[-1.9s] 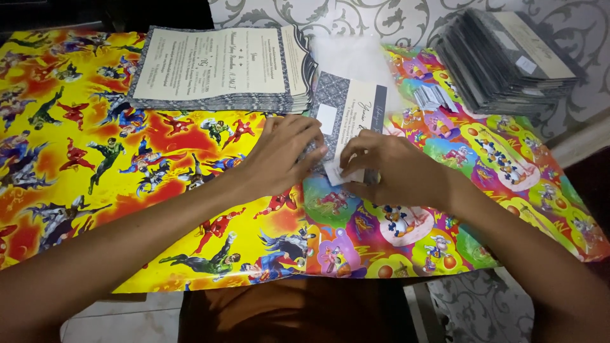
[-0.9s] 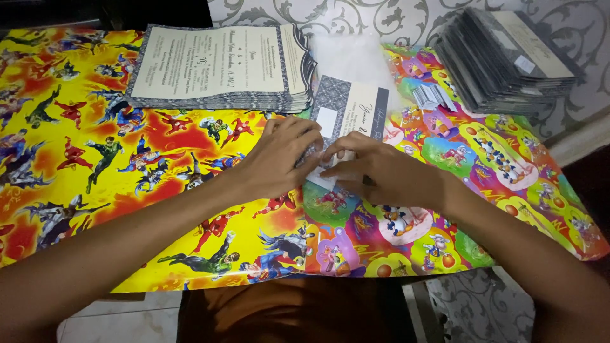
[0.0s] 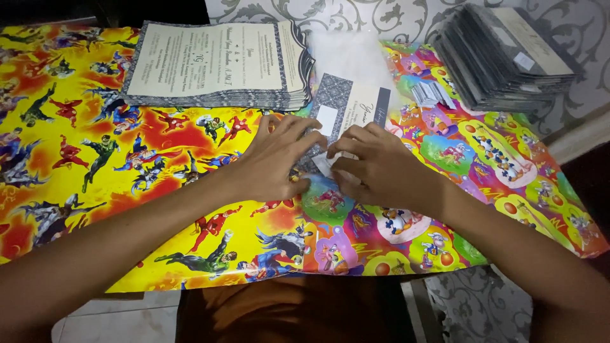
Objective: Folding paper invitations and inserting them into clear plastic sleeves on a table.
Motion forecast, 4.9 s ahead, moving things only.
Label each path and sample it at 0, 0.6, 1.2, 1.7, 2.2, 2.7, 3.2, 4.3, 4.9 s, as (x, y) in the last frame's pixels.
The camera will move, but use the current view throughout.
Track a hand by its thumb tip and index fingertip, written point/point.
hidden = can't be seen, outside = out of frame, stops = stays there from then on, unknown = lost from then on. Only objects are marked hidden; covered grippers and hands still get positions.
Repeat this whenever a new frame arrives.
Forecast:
small white name label: (322, 164) (317, 161) (315, 158) (319, 153) (320, 154) (319, 155) (325, 154) (323, 150) (321, 149)
left hand: (306, 184)/(323, 150) (307, 184)/(327, 145) (306, 185)/(327, 140) (308, 185)/(327, 129) (301, 138)/(293, 140) (301, 145)/(296, 143) (324, 172)/(316, 162) (313, 156)/(309, 158) (311, 154)/(306, 157)
right hand: (332, 178)/(331, 171) (325, 178)/(328, 168) (314, 175)/(322, 165) (320, 159)/(327, 159) (324, 163)/(328, 155) (322, 164)/(324, 159) (346, 175)/(338, 171) (368, 178)/(356, 181) (376, 171)/(374, 180)

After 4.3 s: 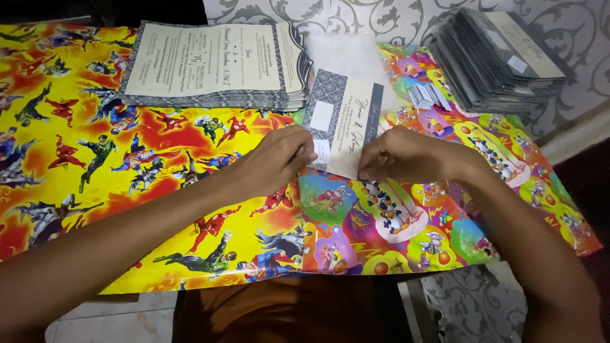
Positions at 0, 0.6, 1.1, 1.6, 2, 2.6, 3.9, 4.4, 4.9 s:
folded invitation in clear plastic sleeve: (341, 123) (340, 121) (340, 121) (345, 118) (347, 116) (352, 84) (328, 108) stops
small white name label: (321, 151) (319, 149) (320, 149) (332, 150) (333, 147) (323, 138) (368, 137) (370, 139) (369, 131)
left hand: (312, 156)/(308, 158) (310, 154)/(304, 157) (298, 148)/(297, 141) (308, 144)/(299, 141) (308, 150)/(303, 139) (295, 134)/(296, 117) (284, 121)/(277, 95) (285, 122)/(280, 96) (283, 117)/(275, 91)
right hand: (366, 178)/(354, 180) (374, 171)/(372, 180) (379, 170)/(391, 170) (379, 155)/(388, 161) (372, 144)/(388, 147) (368, 146)/(385, 137) (384, 115)/(387, 77) (382, 126)/(376, 107) (378, 123)/(373, 96)

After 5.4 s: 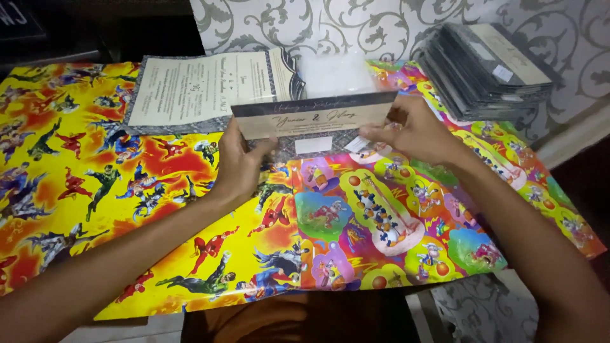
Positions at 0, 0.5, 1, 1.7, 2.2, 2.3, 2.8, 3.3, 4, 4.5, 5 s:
folded invitation in clear plastic sleeve: (315, 126) (320, 127) (318, 126) (316, 125) (311, 130) (313, 129) (318, 128) (322, 125) (327, 148) (323, 145) (323, 141)
small white name label: (358, 144) (363, 144) (361, 145) (361, 143) (354, 151) (353, 152) (361, 147) (362, 157) (370, 172) (368, 170) (372, 159)
left hand: (274, 146)/(265, 121) (275, 137)/(265, 112) (267, 137)/(262, 111) (234, 126)/(226, 106) (266, 127)/(258, 108) (275, 135)/(262, 110) (273, 128)/(265, 107) (270, 123)/(272, 118) (263, 133)/(273, 133) (251, 131)/(259, 128) (229, 115)/(243, 116)
right hand: (370, 141)/(364, 120) (376, 138)/(371, 122) (369, 138)/(363, 122) (380, 133)/(374, 121) (371, 146)/(364, 127) (372, 148)/(363, 130) (374, 130)/(368, 115) (376, 124)/(370, 119) (361, 129)/(362, 113) (367, 111)/(367, 97) (378, 134)/(375, 118)

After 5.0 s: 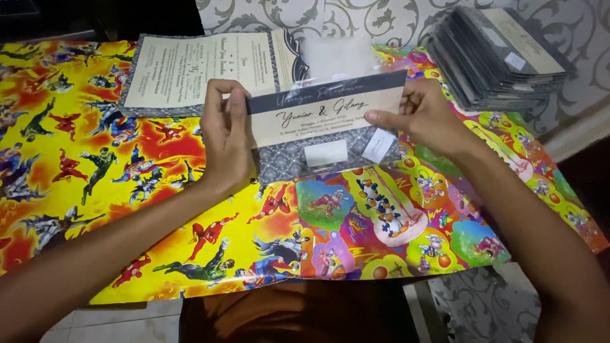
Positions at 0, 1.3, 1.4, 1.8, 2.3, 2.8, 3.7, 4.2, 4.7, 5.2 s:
folded invitation in clear plastic sleeve: (328, 125) (312, 98) (312, 101) (322, 93) (477, 18) (502, 32) (508, 28) (518, 41) stops
small white name label: (378, 146) (351, 136) (353, 131) (362, 112) hidden hidden hidden hidden (513, 57) (513, 57)
left hand: (229, 94)/(245, 96) (246, 98)/(249, 105) (246, 99)/(250, 105) (250, 93)/(264, 104) (298, 150)/(293, 151) (296, 151)/(291, 154) (296, 150)/(291, 153) (295, 151)/(291, 154) (294, 155)/(298, 145) (271, 121)/(271, 105)
right hand: (385, 120)/(382, 103) (352, 135)/(347, 131) (348, 144)/(344, 147) (356, 139)/(354, 137) (495, 33)/(498, 49) (507, 48)/(505, 45) (503, 51)/(503, 40) (464, 49)/(464, 45) (341, 139)/(362, 153) (340, 156)/(353, 163)

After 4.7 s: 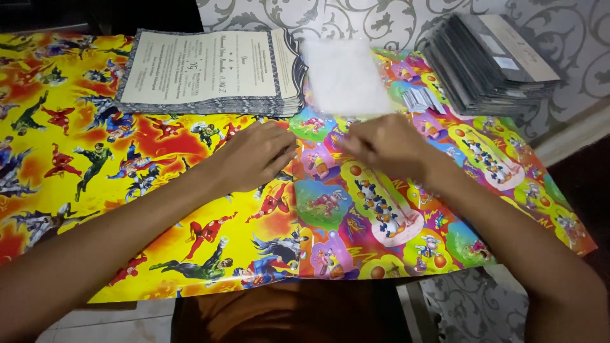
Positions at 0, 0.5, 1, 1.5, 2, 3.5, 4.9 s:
cream invitation sheet with navy border: (210, 67) (210, 67) (210, 66) (213, 71) (209, 76) (237, 119) (318, 132)
left hand: (294, 155)/(298, 145) (272, 120)/(272, 104) (245, 129)/(250, 87) (236, 125)/(241, 102) (236, 105)/(234, 96) (228, 100)/(207, 76) (256, 130)/(253, 121)
right hand: (341, 139)/(361, 154) (339, 157)/(352, 164) (339, 158)/(350, 163) (340, 157)/(351, 163) (339, 156)/(348, 162) (334, 139)/(330, 141) (366, 118)/(390, 82)

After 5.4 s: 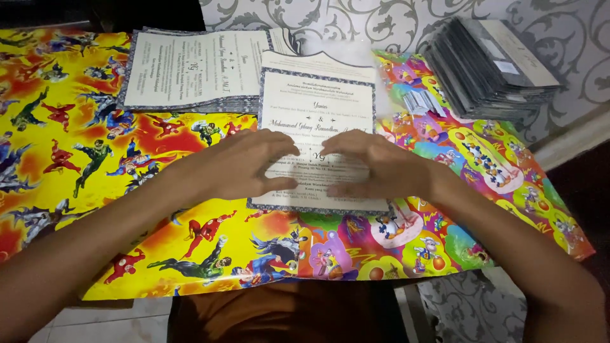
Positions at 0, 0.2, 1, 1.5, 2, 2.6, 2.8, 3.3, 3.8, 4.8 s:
cream invitation sheet with navy border: (317, 134) (315, 138) (314, 149) (331, 131) (329, 160) (326, 174) stops
left hand: (297, 184)/(297, 154) (292, 177)/(294, 153) (296, 151)/(268, 169) (274, 108)/(283, 86) (307, 164)/(303, 132) (308, 183)/(316, 171) (305, 184)/(300, 181) (281, 206)/(280, 189) (286, 199)/(279, 193) (299, 197)/(280, 189)
right hand: (335, 185)/(316, 152) (341, 214)/(318, 162) (364, 226)/(330, 186) (385, 107)/(384, 90) (366, 136)/(368, 131) (343, 181)/(340, 178) (330, 195)/(330, 189) (362, 215)/(364, 188) (352, 206)/(358, 183) (354, 173)/(350, 125)

